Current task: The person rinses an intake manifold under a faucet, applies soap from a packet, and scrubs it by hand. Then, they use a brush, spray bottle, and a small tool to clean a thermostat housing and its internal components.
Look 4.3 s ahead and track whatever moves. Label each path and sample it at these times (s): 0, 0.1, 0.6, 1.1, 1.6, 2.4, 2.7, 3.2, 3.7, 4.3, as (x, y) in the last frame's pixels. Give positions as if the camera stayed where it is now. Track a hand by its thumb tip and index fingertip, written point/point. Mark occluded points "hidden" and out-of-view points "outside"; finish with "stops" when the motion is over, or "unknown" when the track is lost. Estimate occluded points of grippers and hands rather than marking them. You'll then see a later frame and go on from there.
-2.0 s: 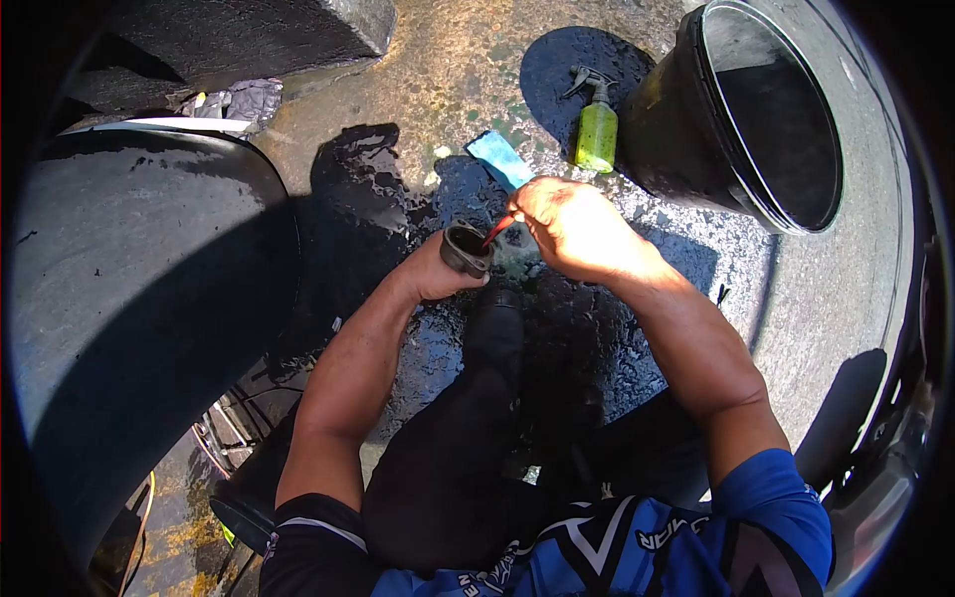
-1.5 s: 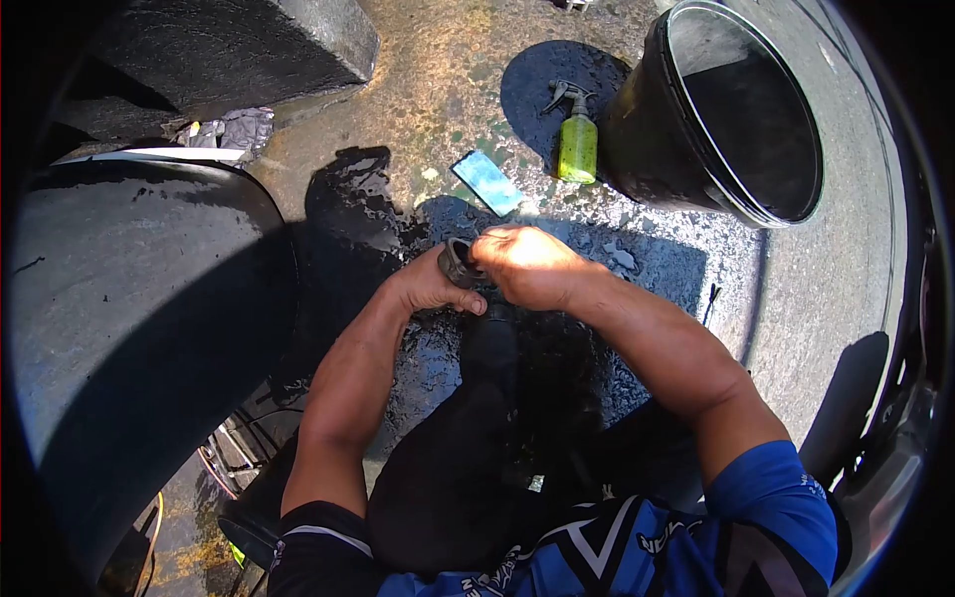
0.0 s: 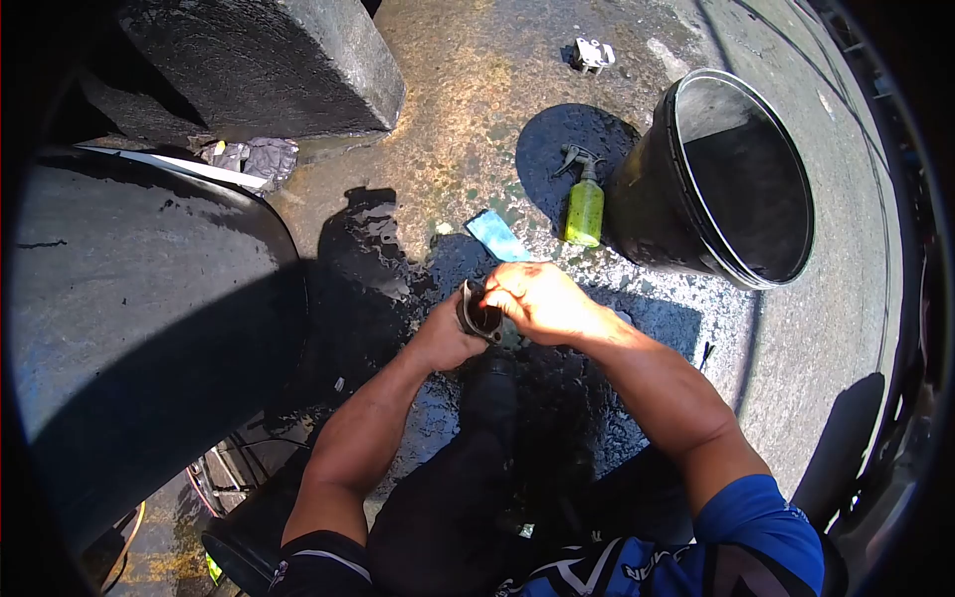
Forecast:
flanged metal pipe housing: (476, 310) (473, 305) (473, 314) (474, 311) (465, 304) (435, 302) (428, 301) (400, 287) (417, 252) (442, 250)
small red-handled brush: (486, 303) (483, 299) (481, 296) (479, 294) (471, 291) (541, 296) (561, 306) (561, 306) hidden hidden
yellow-green spray bottle: (583, 206) (583, 206) (583, 206) (583, 206) (583, 206) (583, 206) (581, 216) (564, 238) (537, 312) (524, 329)
left hand: (487, 337)/(485, 299) (484, 339)/(485, 302) (474, 336)/(490, 310) (482, 333)/(485, 301) (481, 337)/(483, 317) (438, 324)/(434, 307) (429, 326)/(433, 305) (412, 306)/(405, 280) (421, 269)/(411, 251) (451, 269)/(438, 251)
right hand: (494, 294)/(496, 291) (488, 300)/(491, 295) (484, 300)/(485, 294) (483, 287)/(488, 281) (485, 292)/(492, 289) (561, 274)/(570, 261) (563, 179)/(596, 173) (536, 219)/(546, 202) (516, 292)/(487, 255) (484, 302)/(477, 280)

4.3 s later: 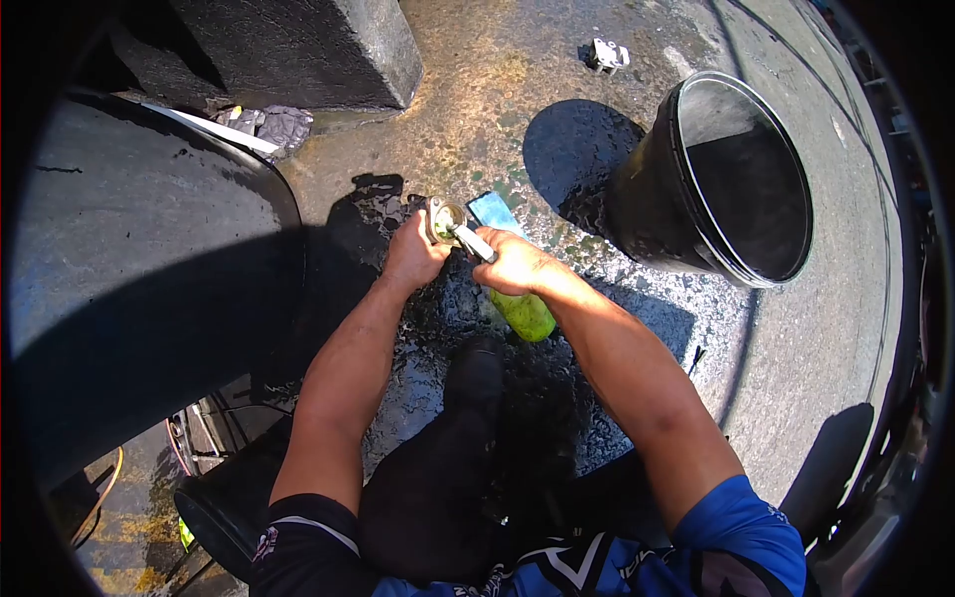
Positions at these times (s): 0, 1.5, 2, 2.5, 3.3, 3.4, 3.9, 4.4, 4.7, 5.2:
flanged metal pipe housing: (442, 222) (442, 250) (447, 261) (468, 265) (472, 283) (465, 267) (458, 274) (458, 261) (448, 275) (453, 260)
small red-handled brush: hidden (544, 298) (547, 280) (500, 261) (473, 267) (480, 252) hidden hidden hidden (473, 252)
yellow-green spray bottle: (515, 300) (556, 205) (529, 205) stops
left hand: (449, 241)/(438, 222) (453, 278)/(453, 250) (463, 286)/(456, 253) (480, 296)/(481, 262) (473, 306)/(481, 284) (472, 302)/(476, 280) (461, 306)/(474, 285) (470, 287)/(468, 263) (473, 305)/(484, 271) (476, 285)/(470, 258)
right hand: (478, 273)/(473, 252) (572, 255)/(585, 226) (580, 289)/(580, 282) (525, 258)/(525, 256) (495, 251)/(499, 249) (492, 252)/(496, 252) (477, 268)/(474, 264) (481, 266)/(481, 260) (465, 277)/(467, 274) (471, 249)/(474, 250)

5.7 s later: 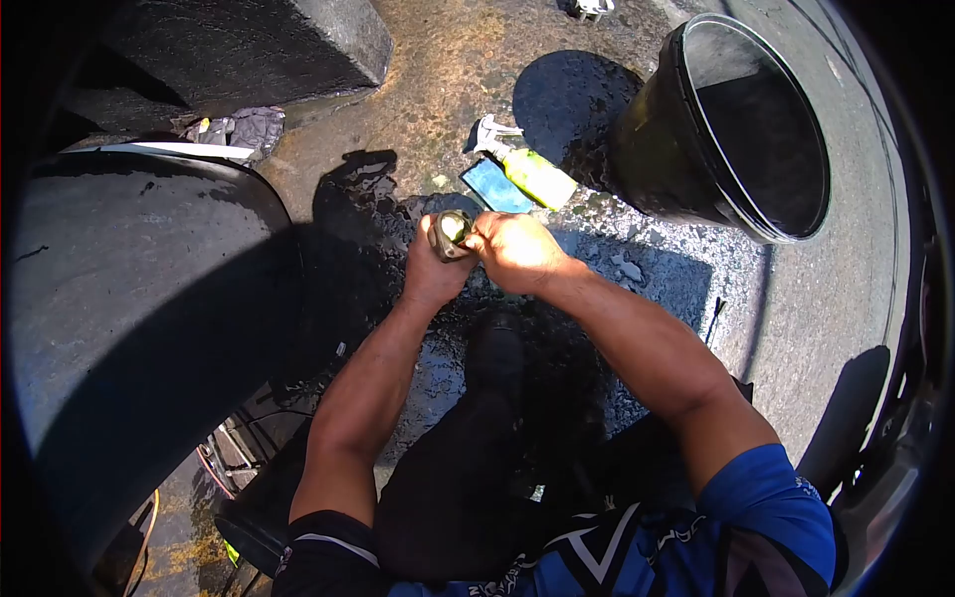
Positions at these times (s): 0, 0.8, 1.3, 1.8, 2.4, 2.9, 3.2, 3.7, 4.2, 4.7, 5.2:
flanged metal pipe housing: (452, 234) (469, 246) (467, 236) (476, 243) (464, 248) (480, 241) (475, 224) (476, 221) (462, 212) (464, 209) (467, 217)
small red-handled brush: (467, 239) (480, 240) (482, 213) (483, 225) (503, 220) (505, 217) (493, 234) (487, 232) (481, 230) (482, 227) (486, 235)
left hand: (479, 250)/(452, 222) (500, 269)/(495, 250) (462, 247)/(448, 236) (458, 250)/(453, 228) (467, 265)/(453, 248) (478, 261)/(463, 244) (466, 242)/(455, 230) (473, 249)/(459, 235) (461, 236)/(446, 226) (460, 234)/(444, 220) (465, 241)/(449, 223)
right hand: (476, 230)/(484, 232) (483, 235)/(491, 232) (490, 211)/(504, 212) (501, 215)/(510, 216) (532, 207)/(539, 206) (541, 230)/(539, 226) (507, 240)/(518, 243) (514, 237)/(518, 236) (507, 238)/(505, 235) (493, 230)/(508, 236) (502, 238)/(504, 235)

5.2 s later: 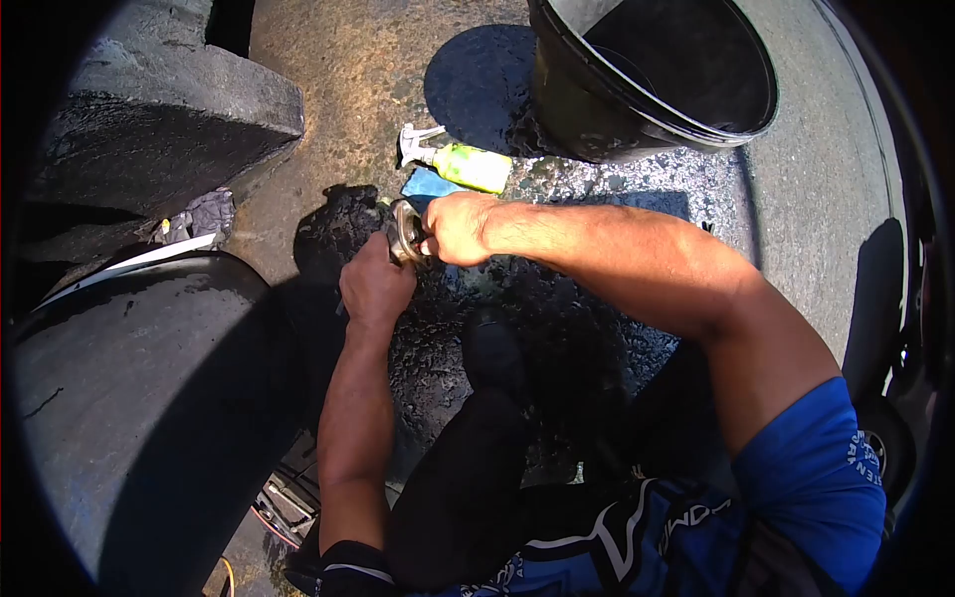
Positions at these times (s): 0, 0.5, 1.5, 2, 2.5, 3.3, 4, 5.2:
flanged metal pipe housing: (403, 234) (407, 230) (373, 254) (355, 239) (340, 217) (362, 199) (347, 214) (361, 224)
small red-handled brush: (422, 246) (422, 236) (437, 205) (424, 249) (435, 231) hidden hidden (420, 251)
left hand: (409, 258)/(389, 246) (409, 254)/(391, 237) (354, 234)/(366, 232) (328, 233)/(337, 228) (380, 229)/(368, 201) (399, 211)/(388, 199) (392, 211)/(387, 204) (387, 234)/(388, 232)
right hand: (438, 243)/(442, 239) (442, 238)/(444, 234) (450, 211)/(457, 215) (436, 257)/(449, 259) (420, 242)/(427, 254) (444, 256)/(441, 254) (448, 259)/(443, 252) (460, 266)/(459, 265)

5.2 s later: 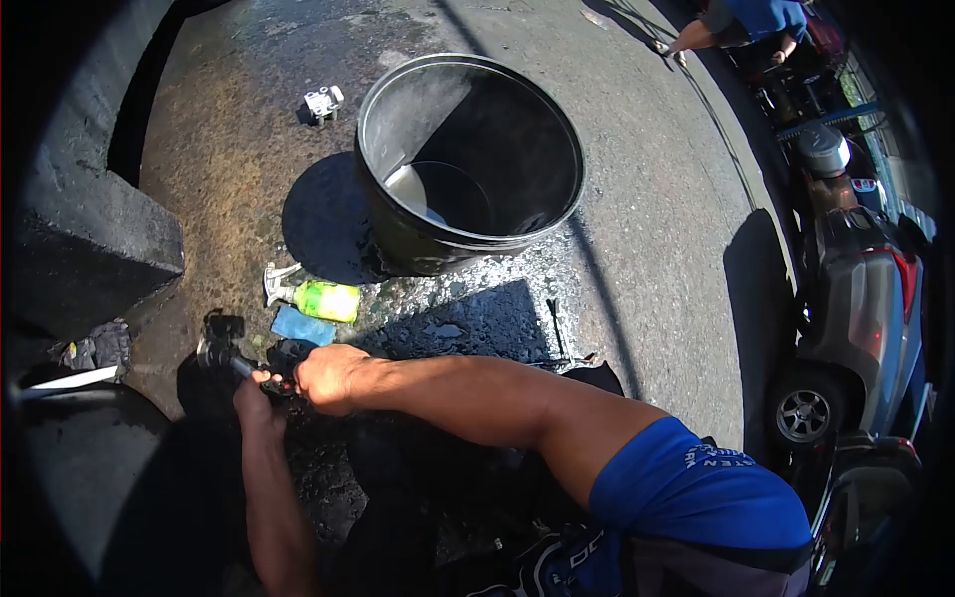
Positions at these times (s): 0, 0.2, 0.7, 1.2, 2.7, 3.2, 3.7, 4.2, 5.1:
small red-handled brush: (289, 388) (291, 390) (301, 390) (300, 398) (282, 392) (288, 393) (300, 391) (301, 402) (299, 407)
left hand: (263, 373)/(264, 371) (261, 370)/(268, 372) (262, 379)/(258, 369) (264, 379)/(247, 360) (252, 363)/(248, 356) (255, 372)/(255, 373) (261, 369)/(254, 360) (270, 373)/(261, 359) (269, 374)/(263, 361)
right hand: (323, 397)/(323, 396) (327, 391)/(323, 384) (314, 387)/(323, 383) (311, 398)/(312, 402) (303, 394)/(302, 396) (313, 396)/(302, 391) (317, 395)/(318, 391) (311, 407)/(312, 405) (319, 412)/(318, 405)

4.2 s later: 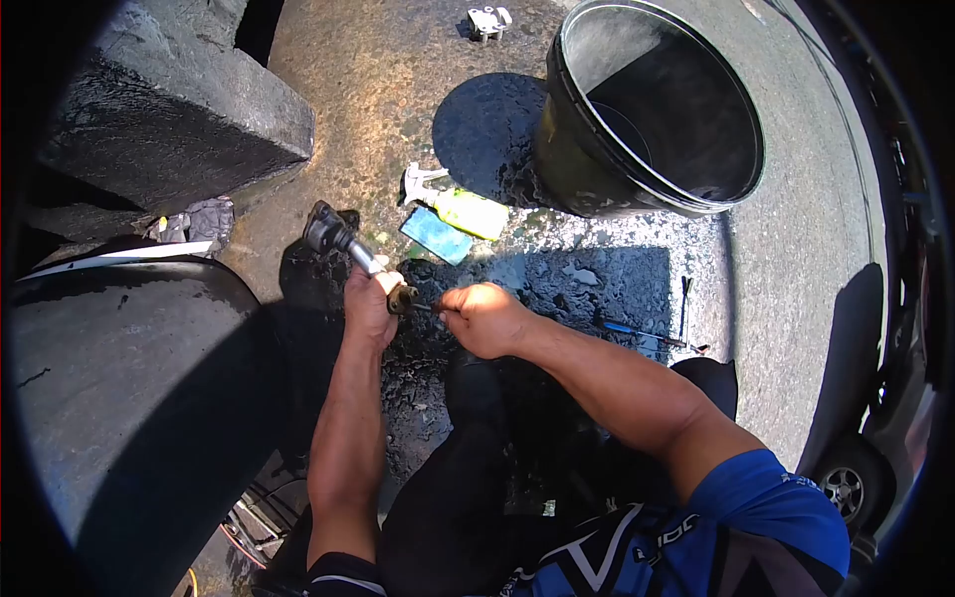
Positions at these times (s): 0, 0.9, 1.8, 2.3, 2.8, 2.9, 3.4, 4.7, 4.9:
small red-handled brush: (428, 309) (424, 314) (431, 310) (436, 307) (431, 311) (439, 316) (423, 298) (420, 296) (470, 279)
left hand: (398, 272)/(390, 255) (395, 273)/(391, 258) (404, 271)/(395, 252) (403, 268)/(395, 253) (388, 271)/(381, 267) (393, 273)/(384, 268) (379, 263)/(371, 258) (384, 276)/(375, 258) (375, 276)/(369, 257)
right hand: (439, 317)/(438, 316) (446, 324)/(445, 316) (463, 334)/(460, 329) (452, 314)/(455, 315) (441, 317)/(449, 323) (442, 315)/(451, 326) (452, 308)/(459, 311) (466, 302)/(457, 294) (514, 284)/(504, 275)

